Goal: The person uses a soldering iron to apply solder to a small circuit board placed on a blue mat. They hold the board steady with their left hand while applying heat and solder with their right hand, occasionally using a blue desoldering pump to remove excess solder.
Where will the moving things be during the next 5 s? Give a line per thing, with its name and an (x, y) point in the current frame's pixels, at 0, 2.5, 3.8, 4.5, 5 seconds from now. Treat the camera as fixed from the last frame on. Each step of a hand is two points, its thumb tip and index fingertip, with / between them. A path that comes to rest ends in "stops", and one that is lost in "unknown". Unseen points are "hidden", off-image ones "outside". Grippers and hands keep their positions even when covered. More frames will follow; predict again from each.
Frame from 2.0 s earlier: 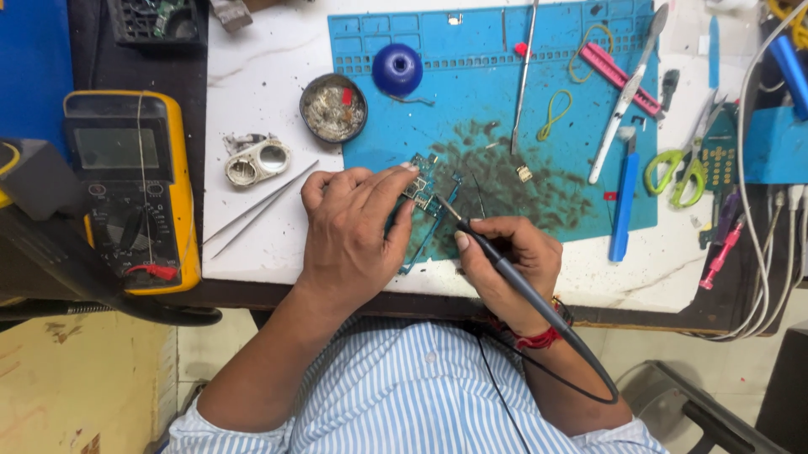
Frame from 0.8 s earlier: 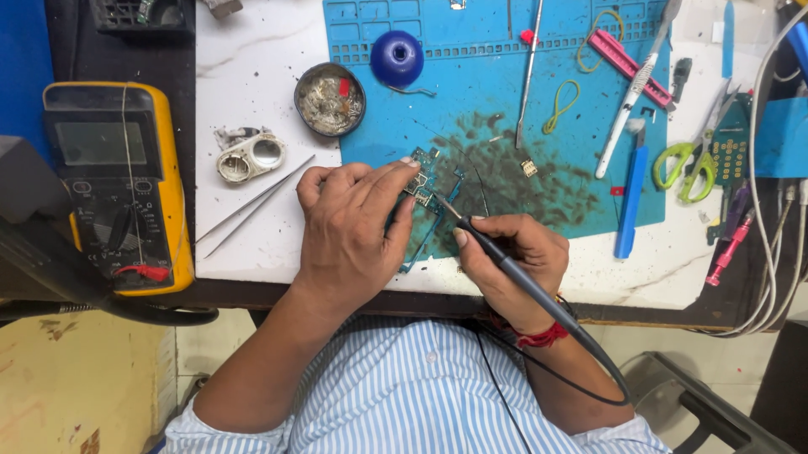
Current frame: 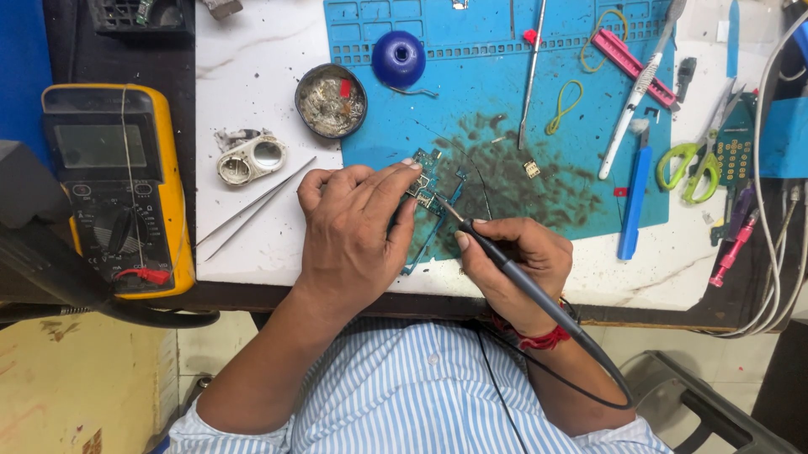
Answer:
left hand: (413, 205)/(414, 170) (412, 205)/(413, 168) (411, 206)/(412, 170) (412, 207)/(412, 171) (406, 218)/(433, 158)
right hand: (466, 235)/(479, 227) (465, 237)/(477, 226) (465, 238)/(475, 228) (466, 236)/(476, 226) (493, 231)/(508, 221)

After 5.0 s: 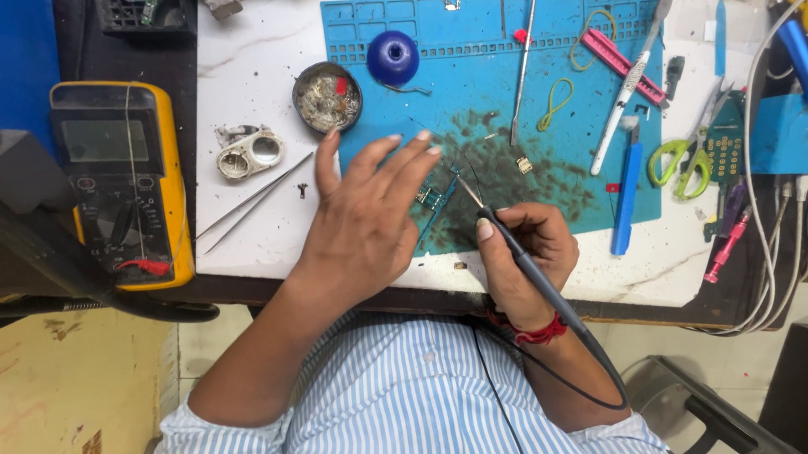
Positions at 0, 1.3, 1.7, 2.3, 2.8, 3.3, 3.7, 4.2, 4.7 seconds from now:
black soldering iron: (537, 276) (518, 271) (518, 269) (516, 278) (517, 278) (516, 277) (521, 277) stops
left hand: (404, 212)/(428, 153) (423, 211)/(404, 157) stops
right hand: (489, 225)/(503, 215) (466, 223)/(478, 213) (463, 222)/(476, 212) (458, 229)/(468, 217) (458, 228)/(469, 219) (459, 229)/(469, 218) (467, 223)/(480, 213) stops

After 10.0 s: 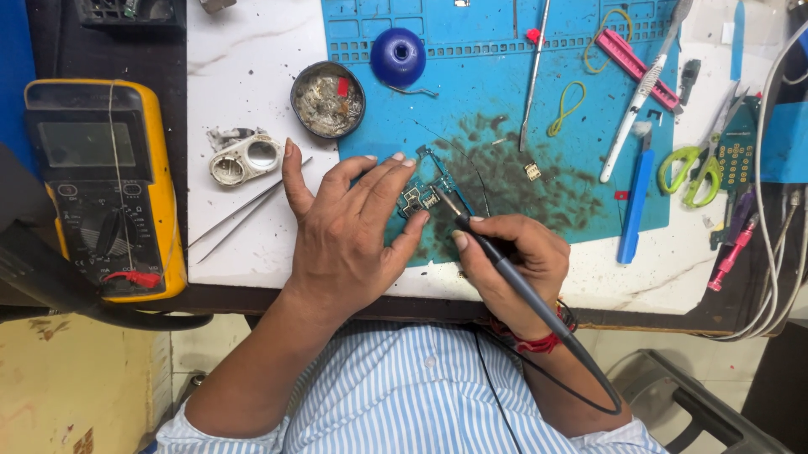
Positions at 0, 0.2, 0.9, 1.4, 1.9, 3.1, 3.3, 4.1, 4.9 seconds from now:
black soldering iron: (523, 286) (522, 286) (522, 290) (543, 289) (564, 276) (535, 290) stops
right hand: (463, 236)/(475, 221) (462, 235)/(475, 222) (462, 238)/(473, 225) (491, 234)/(504, 223) (514, 212)/(525, 205) (466, 234)/(479, 229) stops

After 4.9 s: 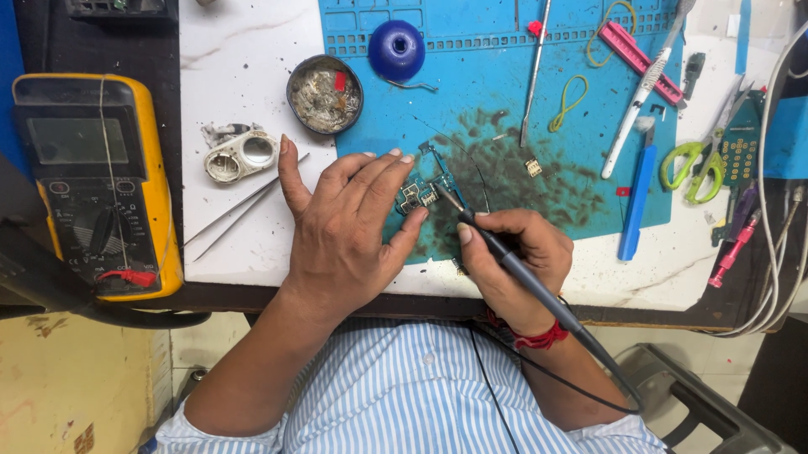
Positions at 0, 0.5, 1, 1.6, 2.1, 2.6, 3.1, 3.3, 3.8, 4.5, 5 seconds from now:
black soldering iron: (533, 284) (530, 285) (531, 287) (546, 284) (543, 286) (542, 287) (542, 286) (540, 290) (542, 285) (544, 282) (548, 290)
left hand: (425, 213)/(404, 161) (426, 214)/(406, 162) (426, 215)/(406, 163) (408, 204)/(412, 155) (417, 212)/(417, 156) (439, 238)/(421, 163) stops
right hand: (466, 230)/(481, 222) (464, 228)/(479, 220) (465, 230)/(477, 221) (483, 225)/(496, 214) (475, 238)/(488, 231) (472, 238)/(485, 231) (471, 240)/(483, 233) (470, 243)/(481, 233) (473, 236)/(484, 228) (478, 234)/(490, 224) (483, 240)/(497, 234)

